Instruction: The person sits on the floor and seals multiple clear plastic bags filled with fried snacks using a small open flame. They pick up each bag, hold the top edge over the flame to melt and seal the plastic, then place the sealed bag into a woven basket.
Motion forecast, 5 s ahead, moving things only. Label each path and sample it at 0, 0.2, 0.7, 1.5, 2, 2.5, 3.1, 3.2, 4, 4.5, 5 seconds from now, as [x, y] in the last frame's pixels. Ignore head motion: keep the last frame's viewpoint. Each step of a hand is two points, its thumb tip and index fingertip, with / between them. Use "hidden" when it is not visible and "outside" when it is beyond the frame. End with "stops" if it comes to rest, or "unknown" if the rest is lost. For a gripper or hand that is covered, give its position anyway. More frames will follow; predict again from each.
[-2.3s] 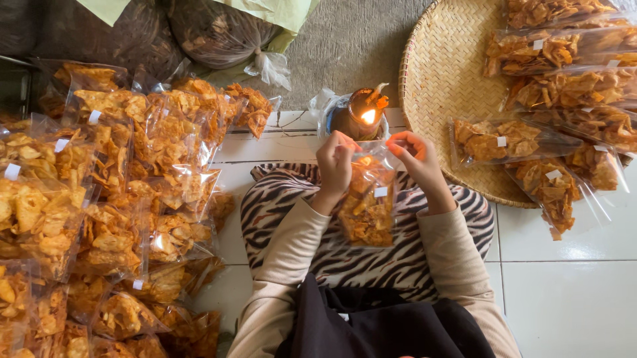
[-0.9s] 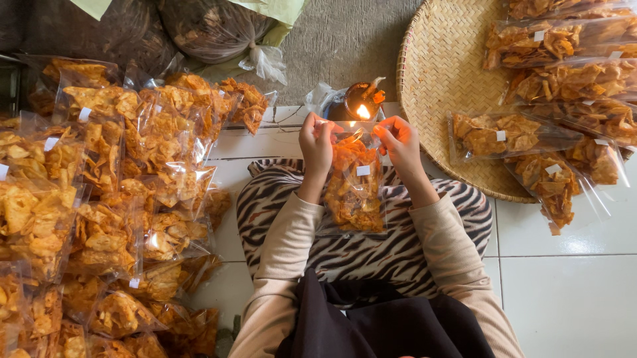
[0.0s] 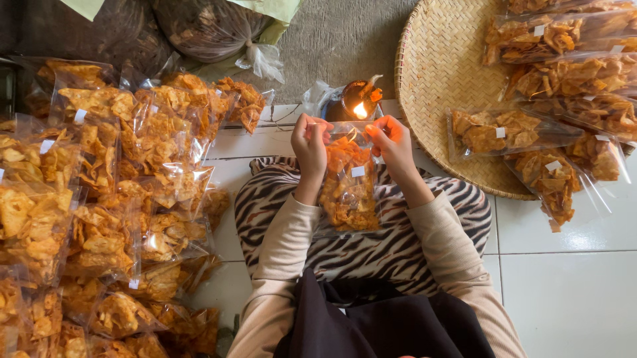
clear bag of fried chips: [350, 180] [353, 188] [354, 188] [348, 182] [346, 182] [345, 183] [349, 191] [349, 191] [350, 191] [358, 186] [361, 189]
left hand: [319, 123]/[321, 130] [327, 134]/[327, 142] [329, 135]/[328, 144] [313, 131]/[315, 141] [310, 132]/[311, 142] [310, 134]/[310, 144] [323, 147]/[320, 155] [323, 147]/[321, 155] [325, 143]/[323, 153] [347, 135]/[343, 136] [353, 133]/[348, 138]
right hand: [371, 126]/[375, 133] [377, 136]/[381, 141] [380, 137]/[381, 141] [368, 128]/[371, 132] [366, 127]/[371, 129] [367, 127]/[370, 131] [389, 143]/[391, 128] [388, 143]/[390, 128] [383, 141]/[382, 129] [396, 133]/[399, 126] [387, 137]/[385, 135]

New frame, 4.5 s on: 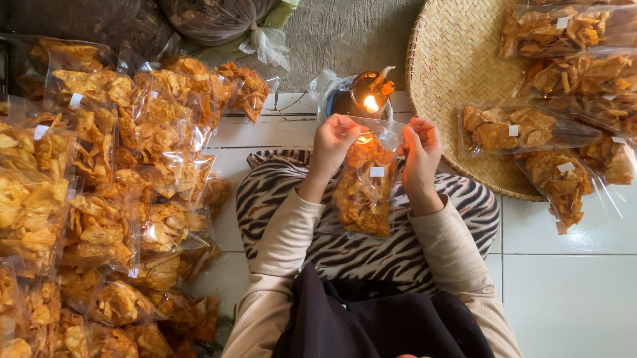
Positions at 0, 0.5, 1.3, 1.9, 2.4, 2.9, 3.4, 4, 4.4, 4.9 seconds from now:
clear bag of fried chips: [365, 182] [368, 184] [377, 184] [381, 186] [383, 187] [383, 189] [384, 198] [386, 208] stops
left hand: [357, 128]/[353, 129] [364, 126]/[357, 131] [365, 122]/[356, 124] [370, 122]/[360, 123] [372, 122]/[363, 125] [373, 123]/[364, 128] [375, 136]/[366, 141] [388, 146]/[377, 148] [389, 147]/[380, 149] [375, 144]/[365, 148]
right hand: [408, 128]/[412, 120] [398, 131]/[396, 129] [417, 134]/[414, 137] [427, 136]/[424, 142] [431, 138]/[427, 142] [432, 141]/[430, 145] [416, 161]/[402, 133] [409, 176]/[390, 135] [405, 179]/[390, 133] [422, 144]/[413, 146]

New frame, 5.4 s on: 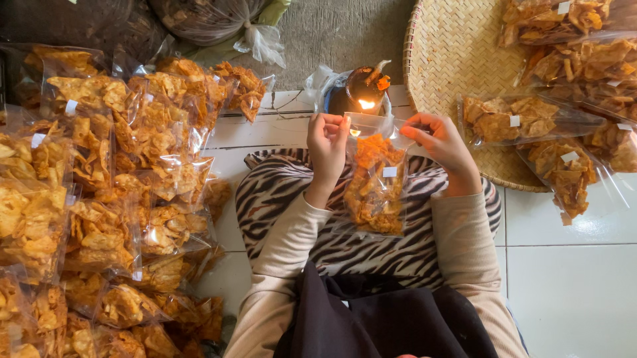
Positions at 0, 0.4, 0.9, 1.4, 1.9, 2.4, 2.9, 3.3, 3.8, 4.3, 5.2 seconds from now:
clear bag of fried chips: [376, 180] [378, 179] [376, 174] [377, 174] [372, 171] [372, 171] [376, 180] [384, 189] [384, 189] [383, 191] [372, 172]
left hand: [348, 119]/[342, 124] [351, 119]/[346, 122] [359, 119]/[353, 125] [357, 120]/[352, 125] [352, 118]/[346, 123] [353, 118]/[346, 123] [357, 128]/[352, 132] [370, 137]/[366, 140] [371, 138]/[367, 140] [371, 137]/[367, 141] [346, 120]/[340, 123]
right hand: [404, 131]/[403, 133] [407, 129]/[404, 131] [402, 121]/[402, 123] [400, 121]/[401, 121] [394, 118]/[395, 119] [394, 118]/[395, 120] [399, 123]/[398, 118] [399, 137]/[387, 122] [392, 145]/[388, 118] [396, 140]/[390, 122] [394, 118]/[394, 121]

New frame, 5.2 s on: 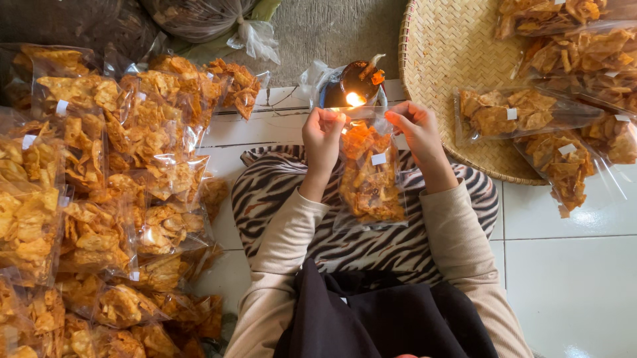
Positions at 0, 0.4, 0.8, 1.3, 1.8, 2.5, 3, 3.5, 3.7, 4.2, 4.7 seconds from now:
clear bag of fried chips: [369, 169] [364, 168] [362, 168] [371, 181] [375, 183] [378, 195] [386, 250] [324, 310] [224, 336] outside outside
left hand: [342, 116]/[336, 120] [337, 115]/[330, 118] [335, 113]/[329, 118] [350, 126]/[343, 132] [354, 132]/[349, 137] [358, 133]/[353, 138] [374, 232]/[355, 190] [342, 291]/[310, 244] [262, 308]/[216, 282] outside [111, 347]/outside
right hand: [390, 114]/[390, 117] [386, 115]/[386, 118] [384, 116]/[385, 118] [389, 126]/[389, 107] [390, 136]/[375, 118] [400, 133]/[396, 120] [425, 162]/[432, 163] [439, 193]/[432, 199] [439, 197]/[435, 196] [435, 189]/[433, 189] [576, 164]/[574, 161]

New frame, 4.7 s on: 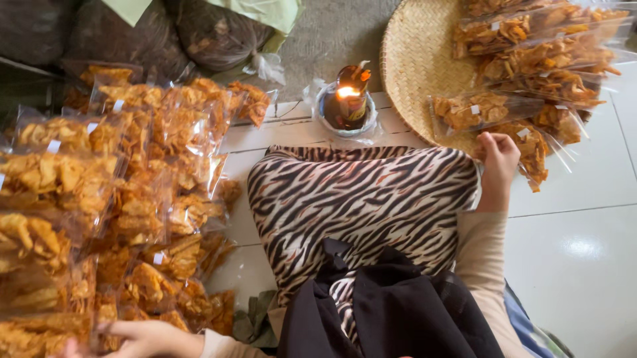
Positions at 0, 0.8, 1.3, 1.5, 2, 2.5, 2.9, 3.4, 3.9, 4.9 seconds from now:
clear bag of fried chips: [42, 338] hidden hidden hidden outside stops
clear bag of fried chips: [474, 110] [454, 121] [423, 158] [352, 221] [357, 231] [361, 243] [364, 246] [351, 244] [350, 251] [345, 245]
left hand: [113, 307]/[86, 328] [303, 206]/[298, 197] [354, 215]/[338, 186] [360, 244]/[333, 194] [365, 237]/[349, 197] [367, 239]/[361, 219] [358, 231]/[363, 230] [324, 213]/[332, 231] [318, 225]/[317, 240] [338, 225]/[334, 220]
right hand: [484, 133]/[483, 133] [499, 100]/[495, 108] [479, 172]/[483, 181] [388, 210]/[395, 210] [374, 218]/[374, 204] [384, 226]/[380, 237] [383, 236]/[386, 237] [389, 212]/[381, 221] [388, 217]/[390, 235] [349, 222]/[349, 218]

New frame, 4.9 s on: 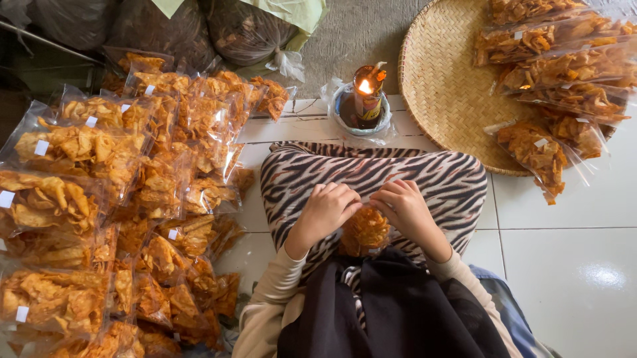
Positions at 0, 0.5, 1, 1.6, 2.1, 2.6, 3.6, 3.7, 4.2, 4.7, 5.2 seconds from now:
clear bag of fried chips: [364, 228] [361, 220] [355, 168] [361, 153] [355, 157] [356, 156] stops
left hand: [361, 206]/[357, 200] [353, 188]/[350, 186] [351, 116]/[347, 119] [360, 103]/[356, 109] [357, 112]/[355, 113] [354, 108]/[348, 112] [355, 107]/[347, 110] [354, 107]/[347, 110] [354, 105]/[346, 109] stops
right hand: [371, 204]/[372, 200] [365, 187]/[368, 185] [366, 119]/[367, 119] [378, 104]/[380, 104] [372, 106]/[371, 107] [373, 106]/[371, 109] [372, 105]/[371, 109] [372, 104]/[371, 109] [372, 102]/[372, 109] [373, 101]/[374, 107] [377, 104]/[377, 109]

